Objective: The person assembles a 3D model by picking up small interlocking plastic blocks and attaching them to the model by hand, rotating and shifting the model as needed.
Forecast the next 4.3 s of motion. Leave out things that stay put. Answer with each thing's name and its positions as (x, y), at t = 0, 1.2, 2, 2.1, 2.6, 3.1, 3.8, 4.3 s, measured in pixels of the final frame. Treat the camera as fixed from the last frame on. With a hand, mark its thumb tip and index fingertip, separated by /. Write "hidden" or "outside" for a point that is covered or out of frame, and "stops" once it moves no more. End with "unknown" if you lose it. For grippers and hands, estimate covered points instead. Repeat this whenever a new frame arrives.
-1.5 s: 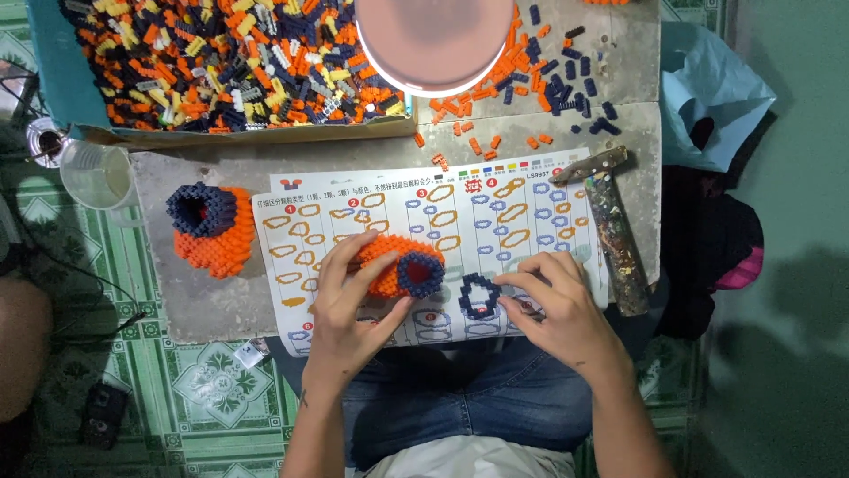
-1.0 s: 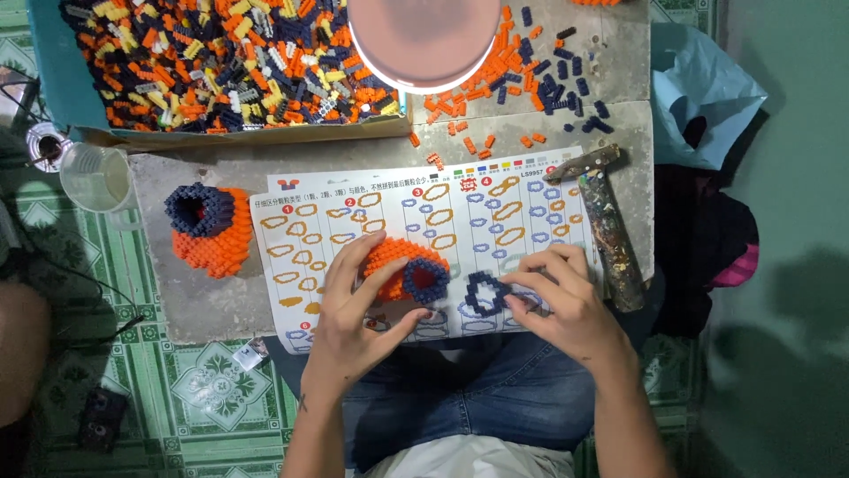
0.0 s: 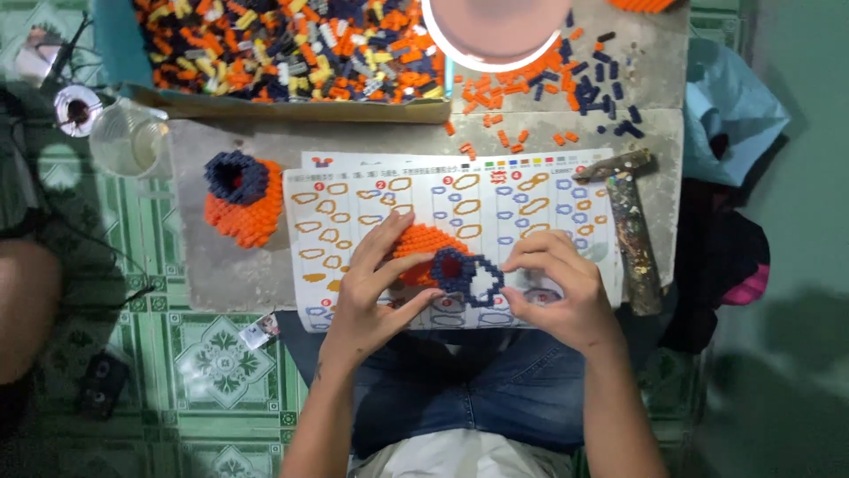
navy block ring: (482, 280) (450, 268) (452, 268) (451, 267) stops
left hand: (442, 291)/(435, 253) (433, 284)/(431, 268) (434, 285)/(434, 271) (434, 284)/(435, 269) (433, 280)/(435, 268) (432, 281)/(428, 262) (450, 295)/(441, 254) (451, 284)/(442, 249)
right hand: (501, 284)/(504, 269) (474, 272)/(469, 255) (477, 272)/(468, 253) (476, 271)/(467, 255) stops

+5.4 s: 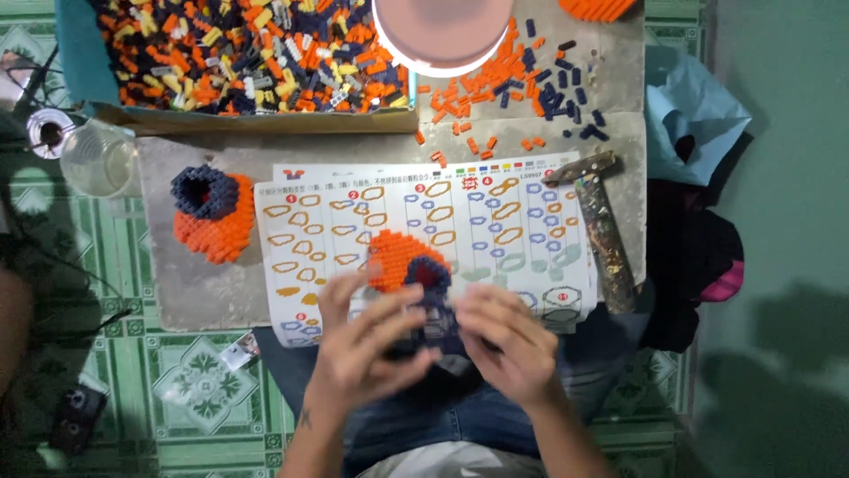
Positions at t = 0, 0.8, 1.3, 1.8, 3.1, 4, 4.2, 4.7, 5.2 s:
orange block model with a short navy rim: (406, 263) (406, 263) (406, 263) (406, 263) (406, 263) (403, 249) (401, 244) stops
navy block ring: (439, 325) (481, 302) (483, 303) (488, 299) (512, 276) (512, 270) stops
left hand: (436, 344)/(425, 312) (363, 359)/(358, 357) (347, 321)/(324, 333) (348, 320)/(324, 308) (359, 373)/(349, 339) (414, 278)/(404, 223) stops
right hand: (457, 329)/(459, 316) (507, 311)/(498, 292) (511, 310)/(504, 291) (513, 310)/(501, 289) (504, 305)/(509, 257) (514, 303)/(513, 245) (518, 299)/(514, 247) (514, 297)/(519, 247) (515, 293)/(521, 240)

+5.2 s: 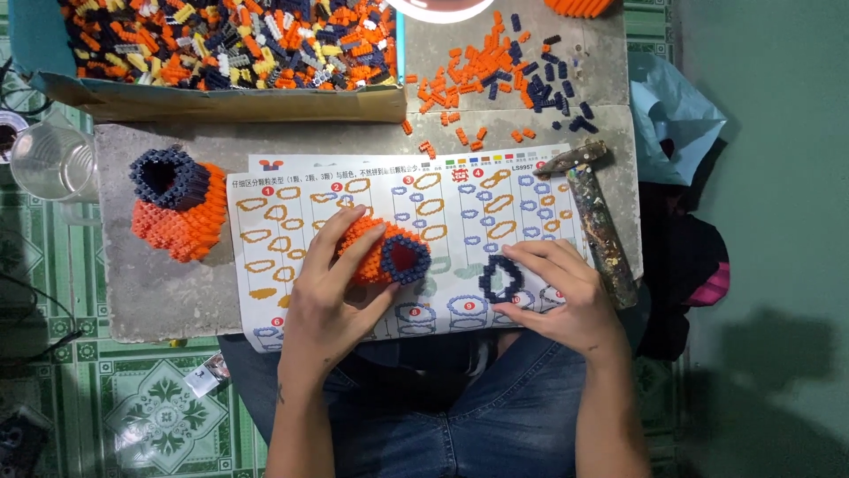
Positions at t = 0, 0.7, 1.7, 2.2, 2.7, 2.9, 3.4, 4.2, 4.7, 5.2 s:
navy block ring: (500, 279) (498, 280) (504, 266) (495, 274) (493, 276) (491, 277) (455, 271) (403, 261) stops
left hand: (393, 289)/(383, 229) (394, 285)/(383, 226) (394, 286)/(383, 228) (392, 286)/(383, 228) (393, 289)/(384, 231) (408, 294)/(386, 237) (395, 298)/(384, 249) (386, 292)/(374, 240) (410, 295)/(394, 257) (410, 293)/(399, 257)
right hand: (501, 308)/(505, 251) (511, 302)/(499, 252) (492, 298)/(508, 235) (515, 298)/(503, 248) (512, 300)/(503, 250) (520, 290)/(501, 249) (483, 287)/(478, 240) (436, 280)/(421, 248) (435, 280)/(427, 252) (440, 280)/(435, 234)

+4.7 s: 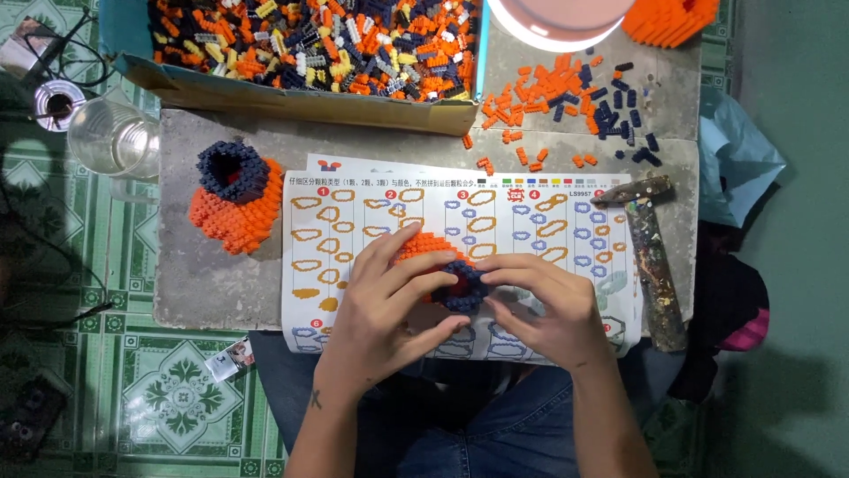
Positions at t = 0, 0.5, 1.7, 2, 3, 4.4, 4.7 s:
navy block ring: (462, 287) (465, 286) (481, 350) (521, 372) (539, 345) (549, 317) (552, 314)
left hand: (464, 320)/(454, 281) (463, 317)/(459, 280) (476, 374)/(473, 343) (505, 394)/(500, 367) (490, 366)/(490, 353) (444, 318)/(439, 313) (450, 315)/(440, 297)
right hand: (488, 306)/(486, 278) (492, 305)/(496, 261) (477, 381)/(496, 356) (510, 407)/(513, 380) (528, 380)/(539, 324) (551, 348)/(580, 284) (543, 342)/(565, 289)

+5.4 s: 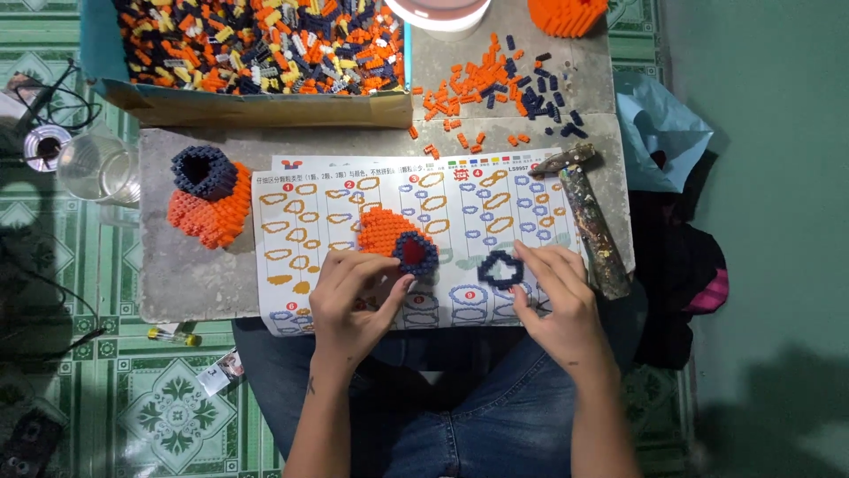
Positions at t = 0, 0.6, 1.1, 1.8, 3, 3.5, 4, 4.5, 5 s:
left hand: (408, 275)/(399, 262) (377, 359)/(375, 354) (321, 348)/(317, 348) (317, 342)/(317, 339) (321, 344)/(319, 345) (322, 343)/(321, 340) (325, 344)/(323, 341) (339, 363)/(345, 362) (425, 286)/(410, 226)
right hand: (516, 286)/(512, 241) (512, 295)/(513, 249) (496, 299)/(513, 255) (501, 292)/(513, 247) (508, 300)/(519, 251) (510, 297)/(515, 254) (506, 303)/(496, 261) (508, 296)/(486, 253) (521, 295)/(491, 255)

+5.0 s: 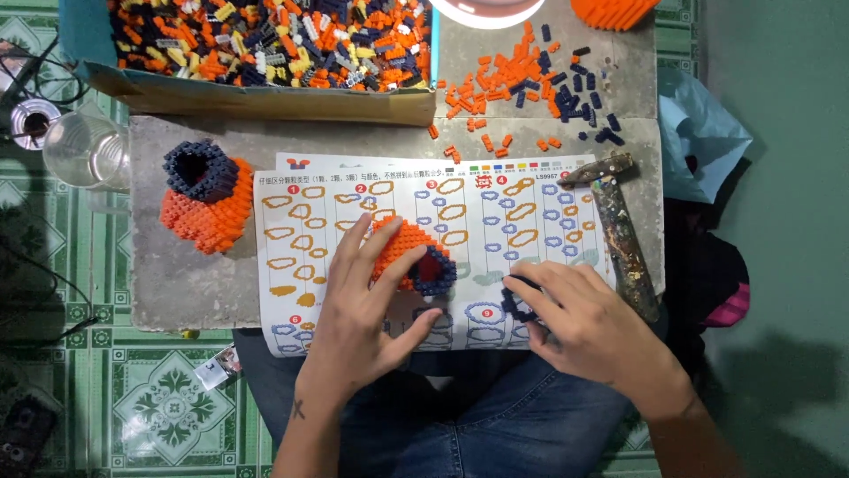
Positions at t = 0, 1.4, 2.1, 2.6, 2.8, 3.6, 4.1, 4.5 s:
orange block model with a short navy rim: (410, 256) (421, 271) (416, 280) stops
left hand: (435, 313)/(423, 249) (421, 317)/(388, 231) (419, 318)/(368, 250) (425, 326)/(374, 260) (428, 327)/(373, 263) (314, 346)/(307, 351) (298, 341)/(262, 308) (304, 366)/(296, 360)
right hand: (537, 325)/(507, 281) (540, 330)/(527, 283) stops

